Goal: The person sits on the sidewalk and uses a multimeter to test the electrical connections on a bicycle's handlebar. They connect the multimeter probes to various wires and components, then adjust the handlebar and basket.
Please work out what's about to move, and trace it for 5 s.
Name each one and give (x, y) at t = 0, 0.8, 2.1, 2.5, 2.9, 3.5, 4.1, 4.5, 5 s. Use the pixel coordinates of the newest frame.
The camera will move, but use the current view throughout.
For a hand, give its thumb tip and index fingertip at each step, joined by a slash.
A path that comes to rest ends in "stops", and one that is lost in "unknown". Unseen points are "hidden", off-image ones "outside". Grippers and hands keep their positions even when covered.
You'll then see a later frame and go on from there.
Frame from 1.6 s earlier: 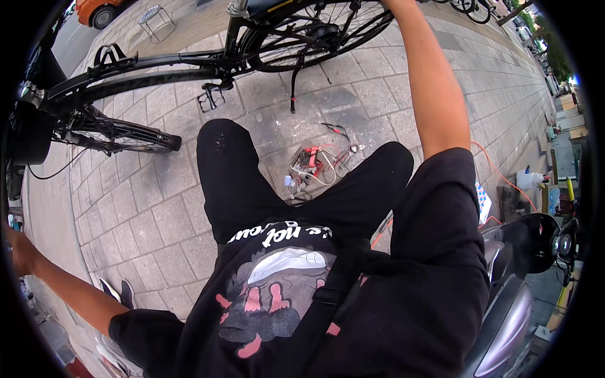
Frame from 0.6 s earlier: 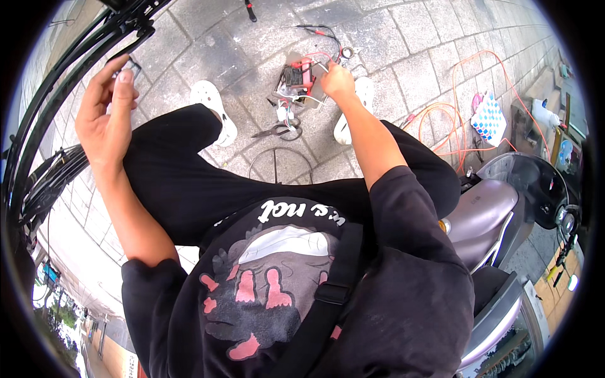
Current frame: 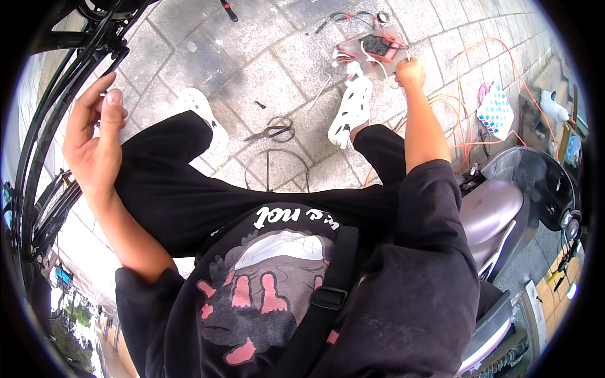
multimeter tester with red clips and tangled leads: (372, 52) (401, 55) stops
left hand: (114, 93)/(111, 73) (136, 89)/(133, 73) (89, 21)/(85, 13) (83, 29)/(89, 21) (121, 9)/(120, 6) (140, 23)/(139, 18) (106, 39)/(112, 35) (104, 46)/(110, 39) (105, 45)/(110, 40)
right hand: (405, 62)/(403, 66) (263, 185)/(265, 183) (251, 103)/(258, 94) (244, 28)/(253, 25) (239, 4)/outside outside outside outside outside

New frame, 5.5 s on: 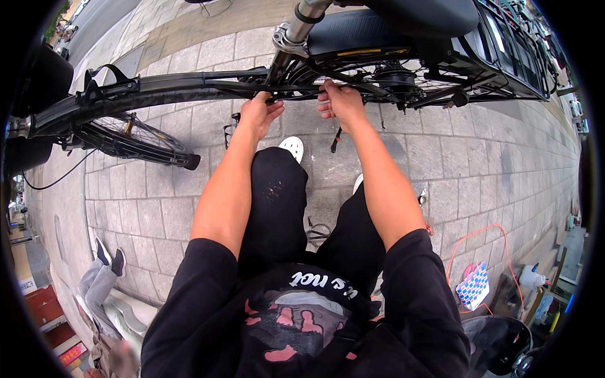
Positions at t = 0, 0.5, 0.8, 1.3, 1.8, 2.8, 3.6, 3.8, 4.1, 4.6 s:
right hand: (326, 83)/(321, 93) (323, 87)/(317, 97) (322, 87)/(317, 99) (322, 89)/(318, 104) (322, 89)/(317, 104) (321, 88)/(316, 103) (322, 91)/(319, 106) stops

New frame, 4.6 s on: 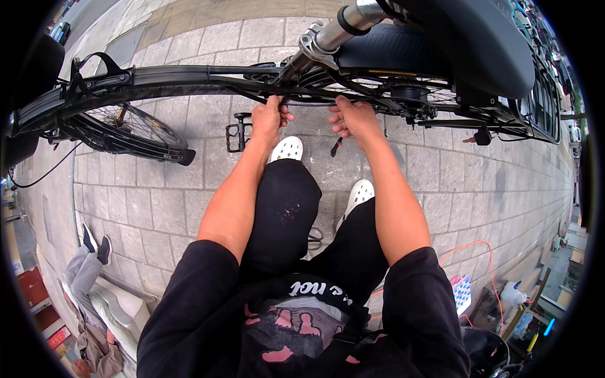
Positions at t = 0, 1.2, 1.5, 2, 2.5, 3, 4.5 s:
thin black bicycle cable: (301, 104) (306, 106) (305, 106) (295, 108) (289, 103) (291, 104) (284, 100)
left hand: (279, 97)/(284, 104) (292, 99)/(290, 103) (289, 96)/(291, 101) (289, 101)/(293, 104) (285, 99)/(292, 108) (284, 96)/(291, 107) (285, 102)/(278, 105)
right hand: (339, 98)/(332, 112) (343, 100)/(336, 115) (343, 99)/(336, 114) (303, 102)/(303, 106) (294, 98)/(290, 103) (295, 98)/(293, 102) (290, 99)/(288, 104)

